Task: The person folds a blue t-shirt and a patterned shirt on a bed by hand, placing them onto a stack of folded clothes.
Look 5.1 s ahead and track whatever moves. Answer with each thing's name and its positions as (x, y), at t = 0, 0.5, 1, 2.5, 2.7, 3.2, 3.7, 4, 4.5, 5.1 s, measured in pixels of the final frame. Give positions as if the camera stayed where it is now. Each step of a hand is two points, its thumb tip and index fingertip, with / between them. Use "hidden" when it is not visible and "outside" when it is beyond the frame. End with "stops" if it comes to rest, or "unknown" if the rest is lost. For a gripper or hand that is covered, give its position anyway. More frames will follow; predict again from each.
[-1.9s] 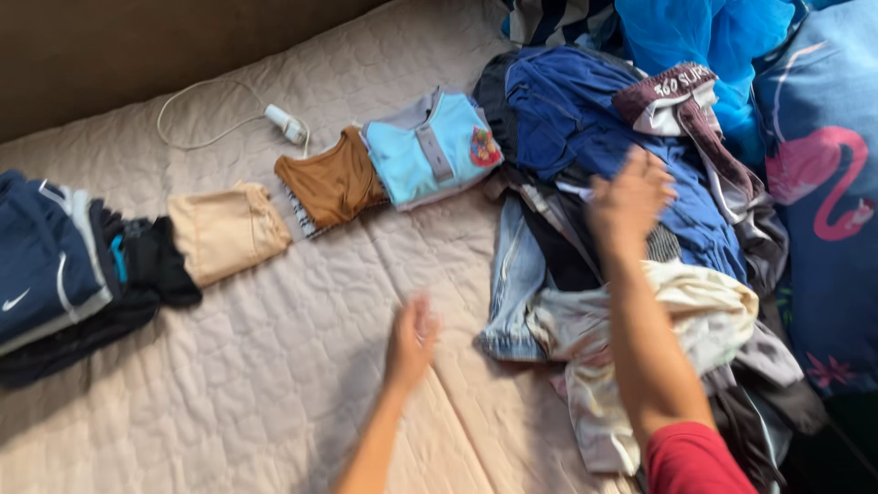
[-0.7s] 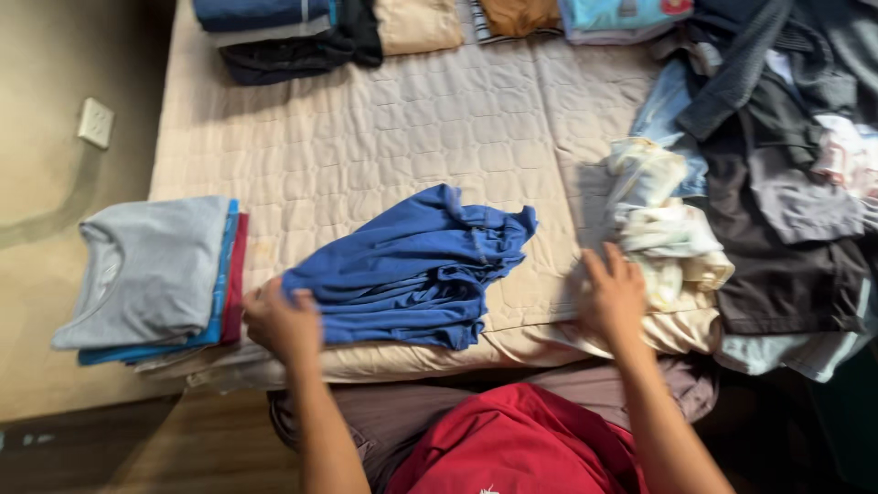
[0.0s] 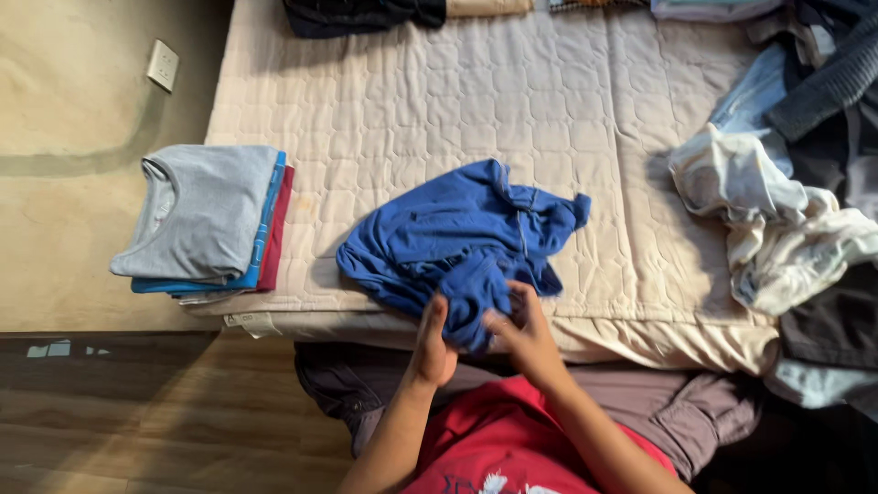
blue t-shirt: (460, 247) (457, 240) (458, 244) (486, 242) (488, 241) (496, 245) (503, 258) (509, 267) (513, 274) (479, 247)
left hand: (443, 300)/(469, 279) (459, 307)/(485, 302) (471, 314)/(485, 315) (458, 295)/(448, 252) (474, 261)/(472, 255) (529, 297)/(530, 273) (458, 267)/(471, 247) (456, 282)/(458, 264) (441, 256)/(449, 241) (403, 248)/(437, 230)
right hand: (491, 312)/(499, 283) (494, 329)/(500, 325) (495, 333)/(503, 328) (590, 246)/(571, 245) (542, 300)/(552, 271) (576, 292)/(576, 272) (554, 305)/(549, 270) (568, 251)/(547, 247) (592, 252)/(569, 244) (498, 271)/(501, 251)

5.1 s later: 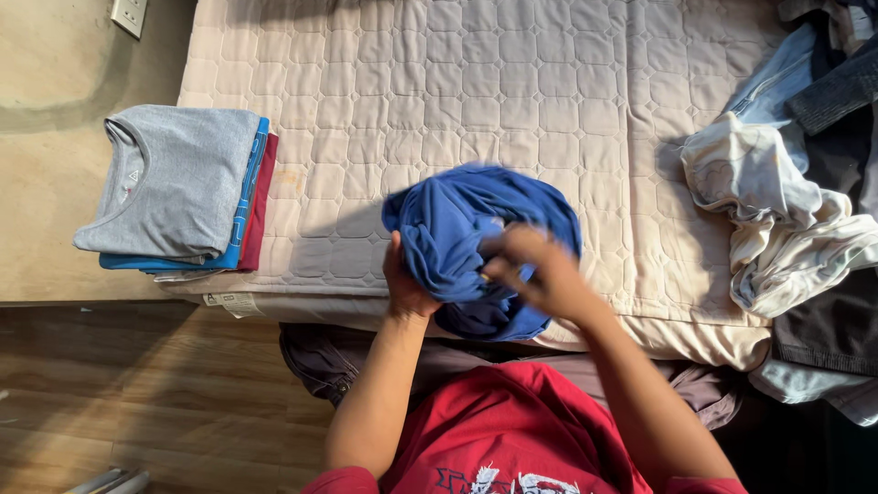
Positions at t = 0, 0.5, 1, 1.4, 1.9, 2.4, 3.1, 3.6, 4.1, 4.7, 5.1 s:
blue t-shirt: (480, 240) (483, 258) (482, 248) (486, 243) (503, 253) (494, 254) (494, 260) (516, 271) (512, 262) (531, 275) (532, 275)
left hand: (398, 238)/(435, 219) (388, 248)/(364, 235) (495, 333)/(484, 259) (515, 295)/(512, 274) (531, 257)/(550, 269) (482, 290)/(498, 262) (504, 339)/(505, 328) (477, 297)/(466, 275) (578, 318)/(576, 312) (571, 284)/(571, 272) (533, 251)/(546, 250)
right hand: (500, 266)/(503, 245) (580, 235)/(590, 213) (533, 252)/(574, 168) (529, 295)/(540, 276) (615, 268)/(632, 252) (521, 285)/(512, 271) (552, 262)/(526, 253) (724, 321)/(746, 314) (557, 306)/(558, 288) (623, 312)/(622, 296) (579, 335)/(573, 315)

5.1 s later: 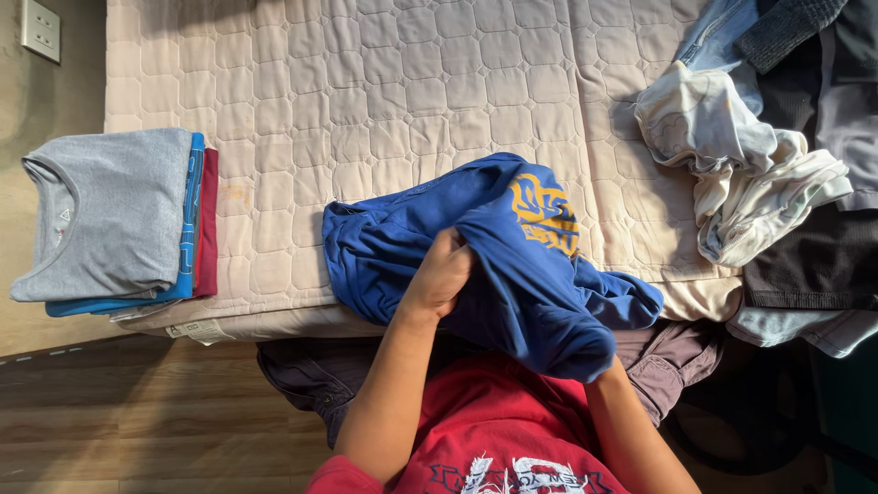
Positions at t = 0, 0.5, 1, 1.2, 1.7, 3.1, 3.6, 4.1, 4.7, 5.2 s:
blue t-shirt: (494, 261) (485, 253) (461, 257) (467, 256) (457, 266) (485, 121) (376, 173) (451, 125) (432, 220) (455, 221)
left hand: (486, 238)/(501, 235) (390, 259)/(401, 266) (405, 241)/(401, 229) (451, 247)/(446, 231) (409, 235)/(409, 229) (419, 227)/(428, 201) (283, 287)/(256, 270) (219, 288)/(214, 272) (242, 258)/(237, 267) (268, 97)/(256, 101)
right hand: (552, 312)/(544, 291) (606, 237)/(580, 235) (558, 293)/(567, 275) (570, 289)/(578, 273) (621, 290)/(631, 287) unknown

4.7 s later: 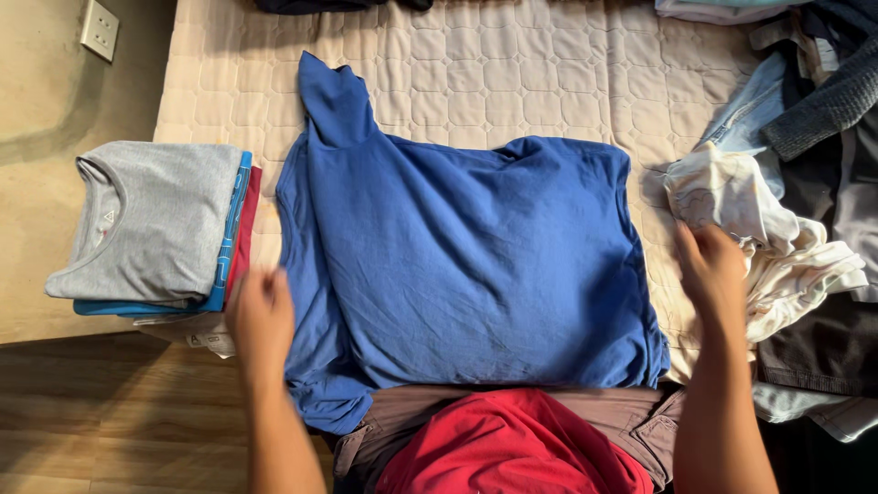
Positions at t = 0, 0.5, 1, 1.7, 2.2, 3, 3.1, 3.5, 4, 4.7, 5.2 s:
blue t-shirt: (469, 261) (486, 262) (488, 202) (468, 149) (484, 181) (488, 221) (493, 215) (456, 210) (495, 196) (496, 200) (494, 190)
left hand: (282, 270)/(274, 278) (327, 114)/(313, 115) outside/(302, 7) (454, 224)/(446, 188) (380, 305)/(394, 282) (287, 241)/(274, 242) (276, 240)/(268, 237) (357, 314)/(343, 298) (425, 332)/(437, 315) (353, 84)/(326, 79) (317, 0)/(303, 10)
right hand: (676, 229)/(678, 243) (667, 123)/(659, 129) (698, 51)/(699, 63) (628, 197)/(655, 182) (750, 286)/(749, 291) (526, 302)/(536, 278) (501, 307)/(503, 277) (626, 306)/(641, 296) (746, 306)/(748, 310) (663, 92)/(694, 78) (673, 35)/(689, 32)

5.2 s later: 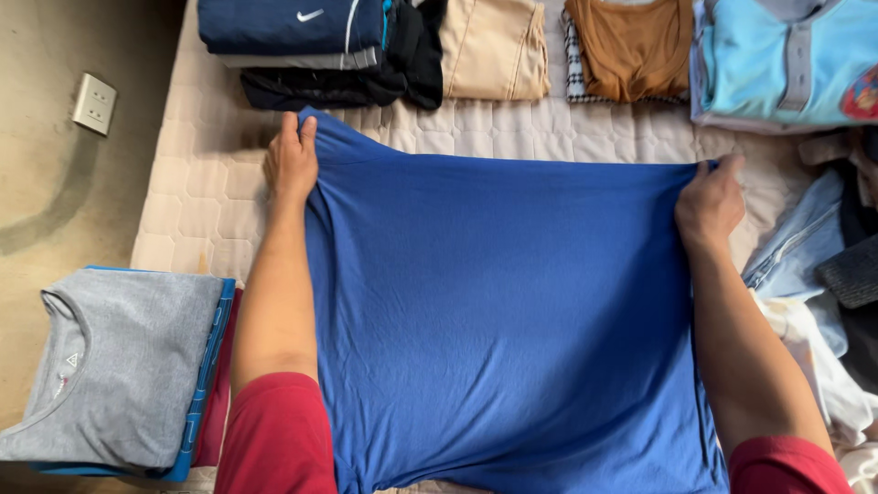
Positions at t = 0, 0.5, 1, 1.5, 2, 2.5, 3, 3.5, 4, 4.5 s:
blue t-shirt: (501, 316) (502, 332) (478, 363) (468, 388) (466, 390) (482, 397) (484, 342) (485, 337) (497, 365) (494, 434)
left hand: (313, 119)/(299, 125) (300, 258)/(280, 250) (270, 330)/(270, 305) (252, 457)/(233, 453) outside outside (249, 389)/(257, 383) (322, 431)/(288, 404) (283, 443)/(273, 415) (309, 462)/(280, 436)
right hand: (703, 160)/(721, 158) (535, 308)/(546, 274) (493, 367)/(502, 328) outside/(508, 453) outside outside (730, 439)/(727, 425) (695, 416)/(705, 411) (746, 435)/(762, 428) outside

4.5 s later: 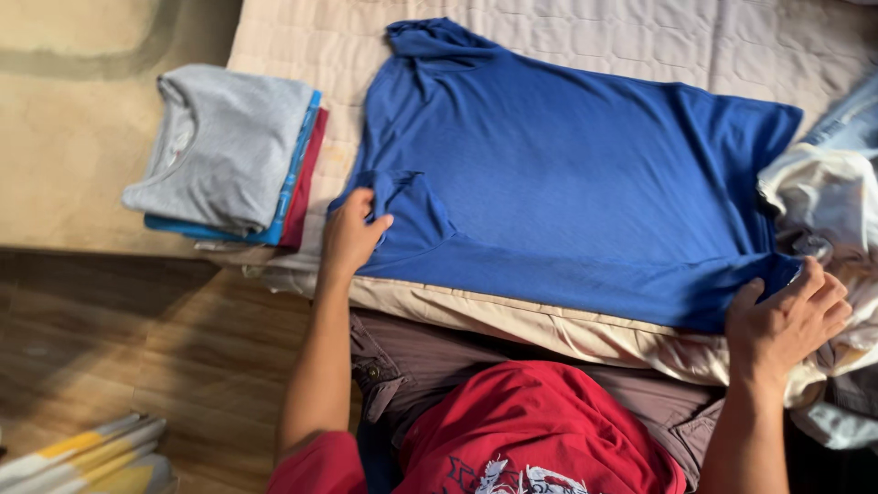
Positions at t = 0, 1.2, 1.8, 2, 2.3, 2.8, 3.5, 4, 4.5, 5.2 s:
blue t-shirt: (562, 192) (554, 191) (569, 198) (566, 195) (563, 196) (579, 176) (593, 170) (596, 172) (598, 170) (587, 194)
cream patterned shirt: (830, 240) (830, 240) (830, 240) (830, 240) (830, 240) (830, 240) (830, 240) outside (862, 264) (862, 264)
left hand: (392, 217)/(368, 195) (412, 167)/(399, 157) (392, 147)/(389, 133) (388, 144)/(386, 130) (411, 160)/(400, 149) (395, 234)/(387, 219) (476, 204)/(461, 196) (492, 159)/(482, 133) (453, 24)/outside (424, 180)/(422, 153)
right hand: (758, 288)/(797, 270) (445, 195)/(451, 171) (445, 182)/(459, 156) (464, 169)/(472, 159) (445, 184)/(458, 165) (487, 256)/(483, 227) (796, 247)/(806, 247) (829, 178)/(855, 156) (757, 109)/(778, 60) (709, 213)/(704, 173)

